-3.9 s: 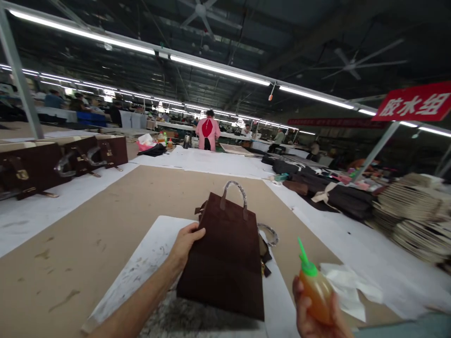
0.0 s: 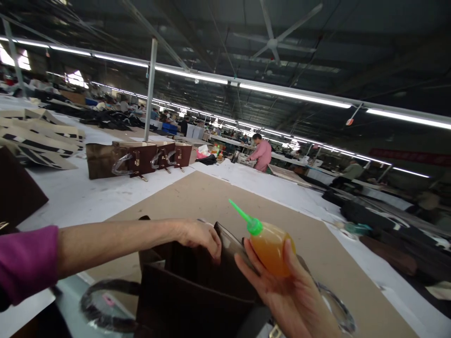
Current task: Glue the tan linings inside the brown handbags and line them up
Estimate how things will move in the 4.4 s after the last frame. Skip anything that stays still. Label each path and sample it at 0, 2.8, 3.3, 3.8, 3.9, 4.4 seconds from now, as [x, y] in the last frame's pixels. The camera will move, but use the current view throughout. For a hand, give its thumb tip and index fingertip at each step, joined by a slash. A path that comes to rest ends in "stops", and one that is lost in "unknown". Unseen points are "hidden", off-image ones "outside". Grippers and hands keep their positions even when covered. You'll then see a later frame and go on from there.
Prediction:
glue bottle with green nozzle: [270, 249] [277, 196] [245, 187] [249, 194] [255, 207] [261, 224]
brown handbag with tan lining: [197, 291] hidden hidden hidden [216, 252] [209, 249]
right hand: [288, 239]/[279, 235] [288, 188]/[276, 187] [259, 180]/[240, 179] [263, 188]/[246, 186] [267, 199]/[252, 199] [286, 224]/[256, 218]

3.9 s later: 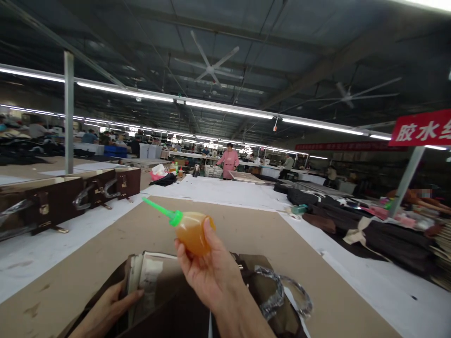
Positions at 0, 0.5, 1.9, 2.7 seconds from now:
glue bottle with green nozzle: [193, 231] [196, 251] [201, 254] [199, 262]
brown handbag with tan lining: [161, 305] [155, 303] [152, 318] [144, 335]
left hand: [149, 287]/[149, 295] [147, 292]/[148, 292] [145, 302]/[149, 291] [142, 305]/[143, 311]
right hand: [205, 218]/[190, 223] [218, 243]/[196, 244] [216, 246]/[199, 248] [211, 252]/[198, 255]

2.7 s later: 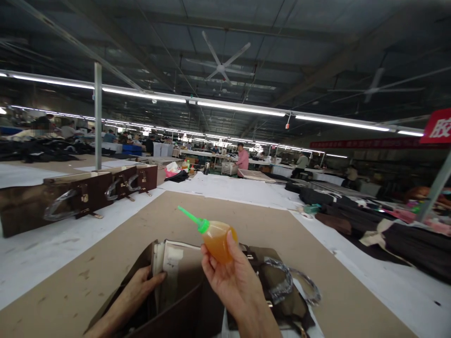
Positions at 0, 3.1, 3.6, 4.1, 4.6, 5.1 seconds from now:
glue bottle with green nozzle: [218, 240] hidden hidden [282, 280] [289, 275] [287, 272]
brown handbag with tan lining: [173, 297] [163, 302] [160, 310] [165, 307] [167, 316] [170, 317]
left hand: [170, 273]/[170, 280] [183, 238]/[181, 241] [192, 248]/[196, 248] [196, 251]/[202, 248] [199, 252]/[203, 255] [202, 250]/[206, 252]

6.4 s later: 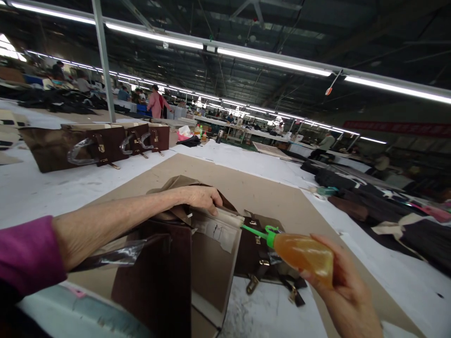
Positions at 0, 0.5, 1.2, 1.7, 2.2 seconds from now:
glue bottle with green nozzle: [303, 256] [300, 260] [297, 285] [291, 313] [288, 329]
brown handbag with tan lining: [178, 265] [177, 271] [184, 269] [189, 267] [190, 266]
left hand: [214, 215]/[217, 216] [214, 217]/[218, 218] [217, 220]/[219, 222] [218, 223]/[221, 224] [219, 226]/[223, 227]
right hand: [301, 265]/[312, 238] [299, 267]/[308, 241] [297, 295]/[301, 263] [292, 326]/[295, 291] outside/[293, 303]

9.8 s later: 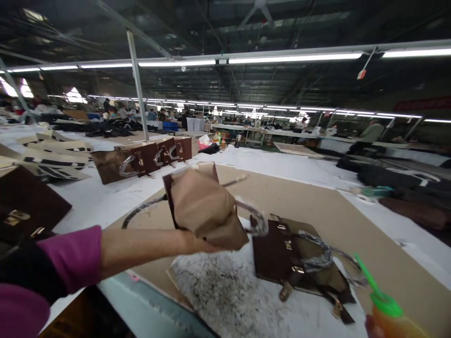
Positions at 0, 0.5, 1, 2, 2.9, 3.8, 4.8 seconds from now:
glue bottle with green nozzle: hidden [261, 196] [235, 184] [257, 203] [258, 217] [288, 234] [301, 229]
brown handbag with tan lining: hidden hidden [198, 247] [195, 262] [207, 254] [196, 241] hidden

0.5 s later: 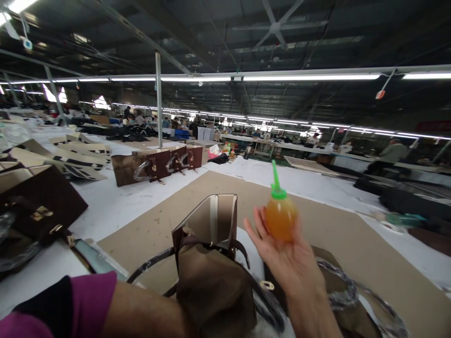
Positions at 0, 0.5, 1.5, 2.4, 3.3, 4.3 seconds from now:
glue bottle with green nozzle: [280, 216] [251, 200] [278, 224] [279, 240] [315, 264] [327, 258]
brown handbag with tan lining: hidden [212, 264] [211, 283] [220, 274] [211, 258] hidden
right hand: [294, 215]/[279, 209] [262, 196]/[252, 196] [292, 214]/[276, 210] [294, 224]/[281, 222] [324, 254]/[318, 244] [322, 269]/[339, 244]

